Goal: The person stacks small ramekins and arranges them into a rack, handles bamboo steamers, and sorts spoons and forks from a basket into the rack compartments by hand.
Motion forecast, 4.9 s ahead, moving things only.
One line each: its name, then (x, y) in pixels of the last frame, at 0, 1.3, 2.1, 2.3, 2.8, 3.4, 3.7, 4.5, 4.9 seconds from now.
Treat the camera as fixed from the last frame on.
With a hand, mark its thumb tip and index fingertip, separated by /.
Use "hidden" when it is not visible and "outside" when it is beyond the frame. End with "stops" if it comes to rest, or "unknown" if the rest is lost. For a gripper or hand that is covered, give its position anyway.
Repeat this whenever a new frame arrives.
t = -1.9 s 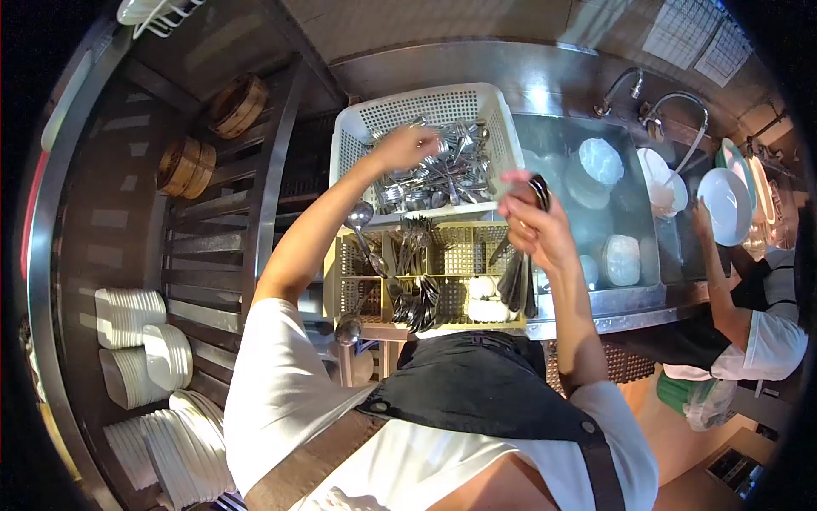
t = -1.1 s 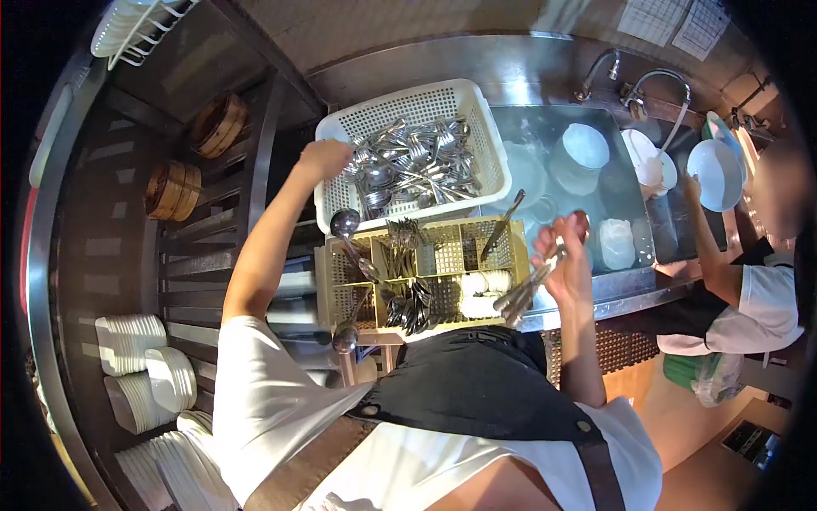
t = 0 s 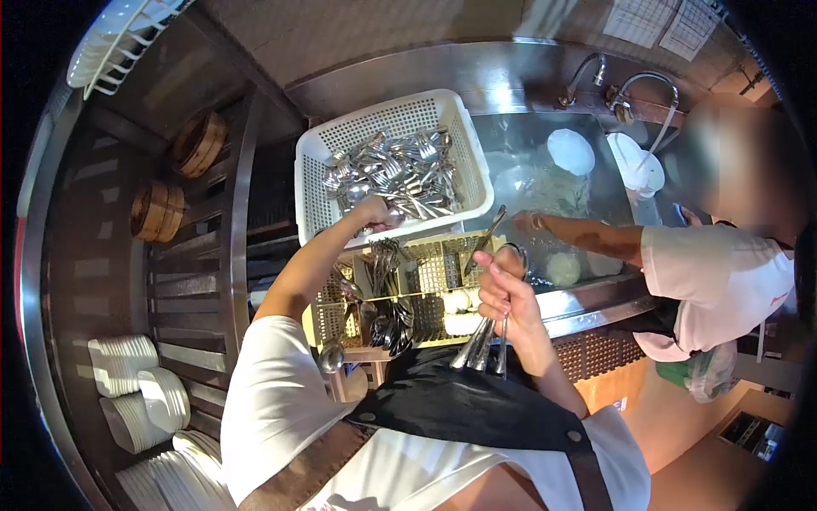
bunch of metal spoons: (492, 317) (510, 289) (484, 311) (494, 305) (493, 299) (500, 301) (499, 297) (501, 305) (508, 329)
left hand: (397, 222)/(381, 226) (425, 198)/(426, 192) (330, 158)/(326, 161) (338, 159)/(333, 161) (351, 172)/(341, 162) (350, 173)/(340, 167) (353, 173)/(347, 169) (336, 171)/(336, 167) (314, 155)/(316, 148)
right hand: (497, 265)/(478, 257) (497, 266)/(503, 260) (458, 301)/(458, 290) (475, 298)/(480, 289) (476, 292)/(481, 282) (490, 292)/(494, 280) (487, 290)/(491, 279) (491, 292)/(497, 282) (502, 314)/(502, 298)

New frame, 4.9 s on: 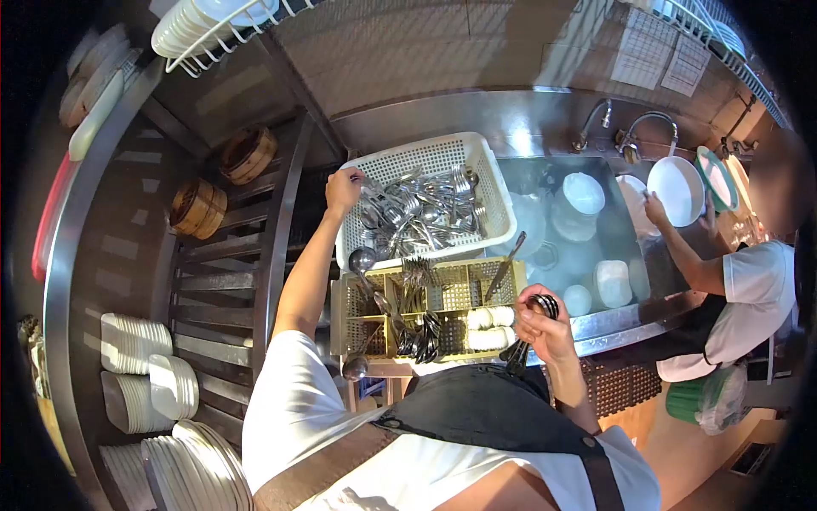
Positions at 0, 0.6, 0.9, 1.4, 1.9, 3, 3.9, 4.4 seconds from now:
bunch of metal spoons: (530, 327) (550, 275) (487, 244) (471, 284) (574, 298) (558, 310) (549, 304) (491, 297)
small handful of metal spoons: (373, 198) (387, 189) (458, 266) (456, 279) hidden hidden hidden hidden
metal spoon: hidden hidden hidden hidden hidden hidden (368, 180) (481, 281)
left hand: (358, 179)/(360, 173) (350, 153)/(369, 137) (442, 206)/(458, 191) (442, 222)/(437, 216) (376, 158)/(372, 160) (372, 220)/(369, 211) (351, 158)/(359, 150) (423, 174)/(423, 166)
right hand: (525, 313)/(524, 300) (531, 250)/(534, 244) (464, 225)/(462, 199) (453, 249)/(454, 238) (578, 275)/(566, 243) (573, 299)/(571, 275) (558, 279)/(556, 258) (484, 262)/(472, 243)

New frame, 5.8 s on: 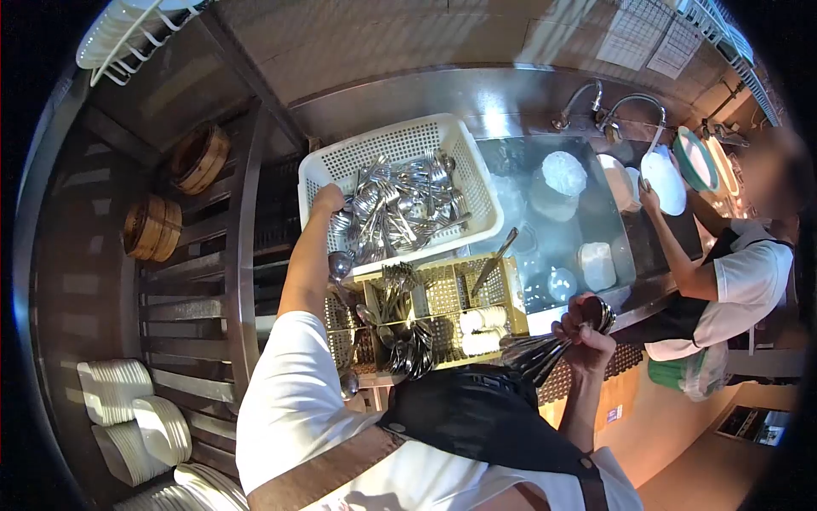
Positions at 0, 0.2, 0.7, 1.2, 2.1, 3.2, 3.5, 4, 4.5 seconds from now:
bunch of metal spoons: (562, 339) (564, 344) (540, 318) (518, 309) (572, 316) (510, 295) (546, 317) (583, 334) (592, 331)
metal spoon: hidden (346, 192) (372, 184) (526, 293) hidden hidden hidden hidden hidden
left hand: (341, 203)/(337, 199) (338, 196)/(335, 193) (338, 131)/(339, 126) (392, 149)/(391, 148) (346, 200)/(341, 201) (502, 215)/(495, 206) (401, 178)/(400, 177) (384, 206)/(375, 200) (416, 204)/(403, 193)
right hand: (586, 332)/(582, 297) (586, 338)/(584, 302) (548, 303)/(549, 265) (521, 276)/(506, 255) (591, 303)/(588, 266) (506, 263)/(494, 240) (565, 277)/(547, 256) (610, 309)/(597, 278) (611, 313)/(606, 281)

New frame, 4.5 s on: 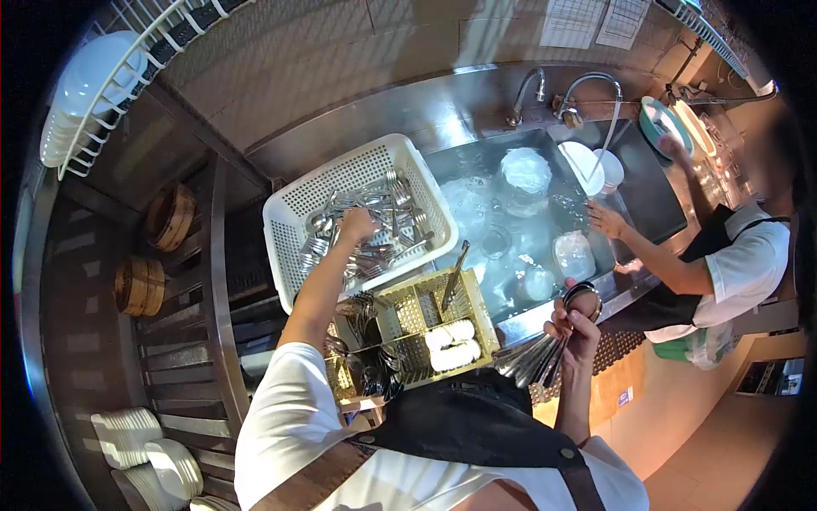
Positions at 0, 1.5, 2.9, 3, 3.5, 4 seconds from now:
bunch of metal spoons: (557, 335) (530, 336) (528, 345) (540, 346) (521, 313) (377, 377)
left hand: (378, 228)/(366, 219) (372, 216)/(372, 213) (362, 227)/(353, 217) (364, 235)/(357, 221) (297, 200)/(306, 196) (324, 305)/(301, 302)
right hand: (574, 314)/(567, 280) (560, 307)/(538, 271) (553, 303)/(524, 277) (569, 311)/(541, 285) (532, 288)/(524, 255) (355, 350)/(338, 302)

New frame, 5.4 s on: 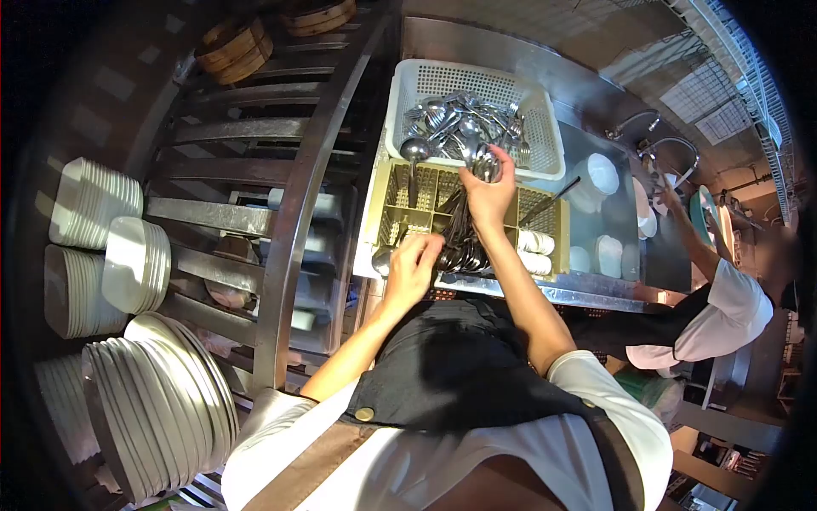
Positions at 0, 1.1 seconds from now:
bunch of metal spoons: (477, 192) (455, 205)
left hand: (438, 245)/(437, 234) (468, 223)/(462, 192)
right hand: (463, 166)/(492, 147) (460, 221)/(465, 188)

